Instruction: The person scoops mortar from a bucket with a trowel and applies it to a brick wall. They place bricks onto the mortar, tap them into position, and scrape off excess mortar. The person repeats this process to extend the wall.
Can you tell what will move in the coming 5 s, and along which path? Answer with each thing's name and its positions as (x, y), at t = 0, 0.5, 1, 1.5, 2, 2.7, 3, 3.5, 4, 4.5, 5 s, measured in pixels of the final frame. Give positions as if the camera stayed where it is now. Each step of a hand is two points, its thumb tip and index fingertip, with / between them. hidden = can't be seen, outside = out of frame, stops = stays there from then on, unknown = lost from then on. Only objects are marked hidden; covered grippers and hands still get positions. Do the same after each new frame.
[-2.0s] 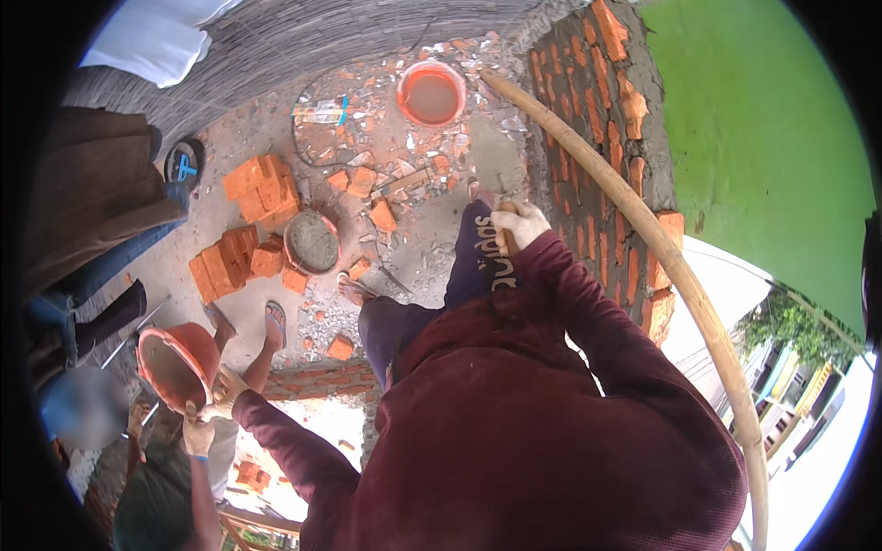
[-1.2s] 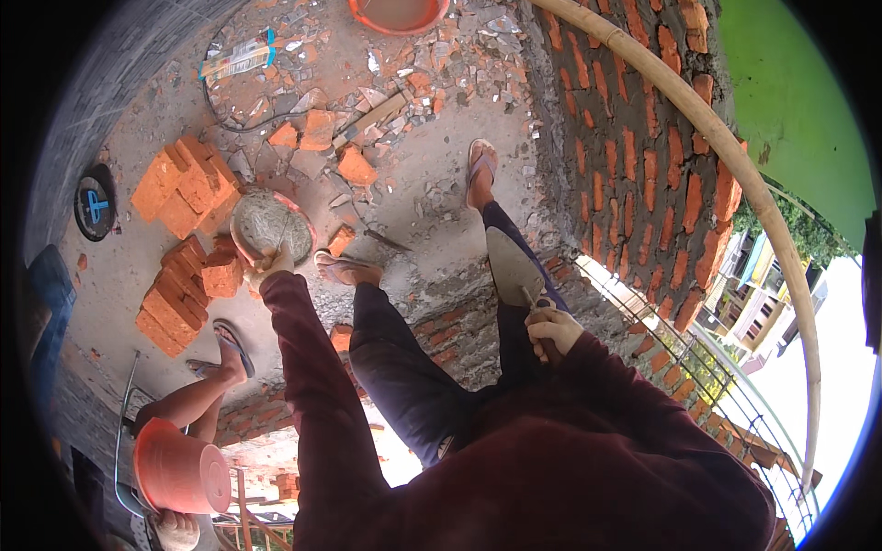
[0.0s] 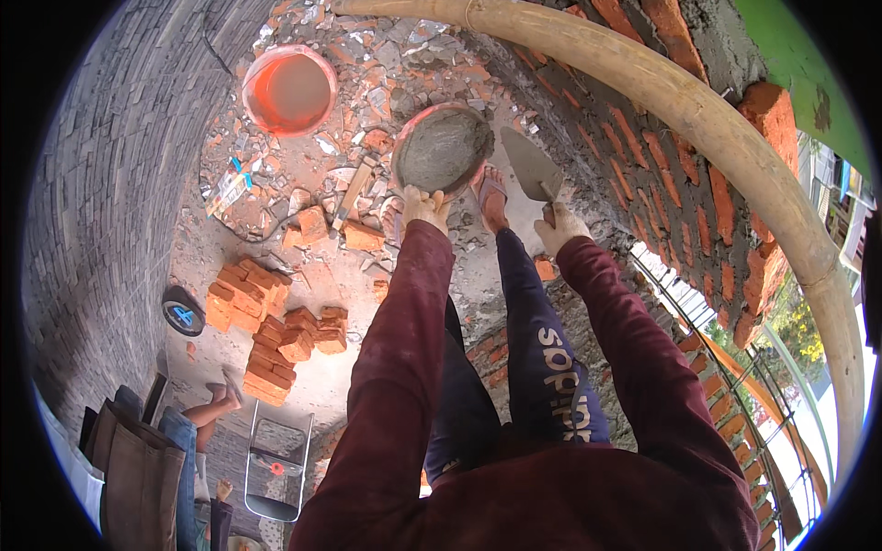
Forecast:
steel trowel with wooden handle: (533, 171) (499, 167) (498, 138) (465, 160) (486, 173) hidden hidden outside hidden (717, 11) (767, 50)
left hand: (406, 186)/(419, 190) (430, 355)/(411, 335) (442, 336)/(427, 324) (448, 335)/(437, 324) (433, 326)/(421, 314) (341, 302)/(338, 294) (349, 331)/(351, 323) (404, 319)/(402, 308) (395, 310)/(399, 304) (389, 313)/(393, 305) (388, 303)/(395, 297)
right hand: (538, 223)/(549, 214) (467, 199)/(477, 195) (524, 182)/(526, 169) (477, 187)/(480, 182) (523, 210)/(519, 203) (835, 255)/(827, 224) (756, 36)/(756, 24) (735, 36)/(726, 45) unknown

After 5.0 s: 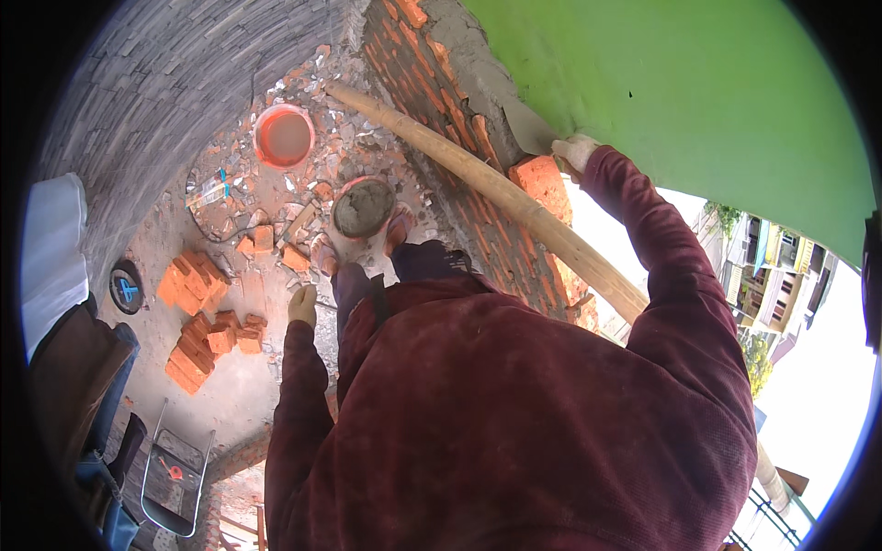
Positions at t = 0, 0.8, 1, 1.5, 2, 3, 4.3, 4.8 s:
steel trowel with wooden handle: (531, 131) (535, 119) (427, 191) (385, 189) (382, 220) (443, 108) (485, 44) (547, 145)
left hand: (311, 287)/(314, 288) (324, 312)/(334, 315) (361, 325)/(338, 311) (356, 330)/(342, 323) (355, 333)/(343, 325) (293, 302)/(283, 295) (327, 326)/(326, 326) (307, 298)/(306, 293)
right hand: (554, 146)/(561, 161) (577, 176)/(584, 177) (463, 224)/(471, 213) (406, 207)/(408, 197) (385, 236)/(387, 230) (444, 162)/(453, 153) (504, 56)/(511, 74) (575, 168)/(575, 173)

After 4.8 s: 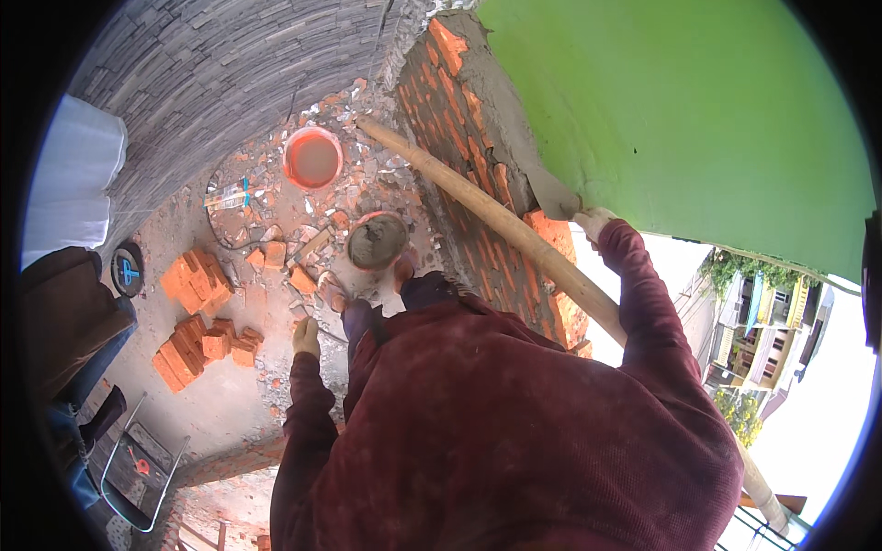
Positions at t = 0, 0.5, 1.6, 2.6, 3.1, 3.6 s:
steel trowel with wooden handle: (555, 196) (483, 96) (429, 204) (335, 344) (323, 355) (359, 345)
red clay brick: (176, 277) (176, 277) (176, 277) (176, 277) (184, 297) (207, 341)
left hand: (311, 319)/(310, 314) (327, 368)/(327, 365) (322, 367)/(314, 365) (191, 321)/(172, 291) (184, 290)/(189, 279) (171, 313)/(241, 306)
right hand: (579, 217)/(578, 223) (513, 86)/(512, 81) (454, 249)/(456, 236) (338, 381)/(344, 380) (320, 393)/(326, 393) (337, 397)/(345, 391)

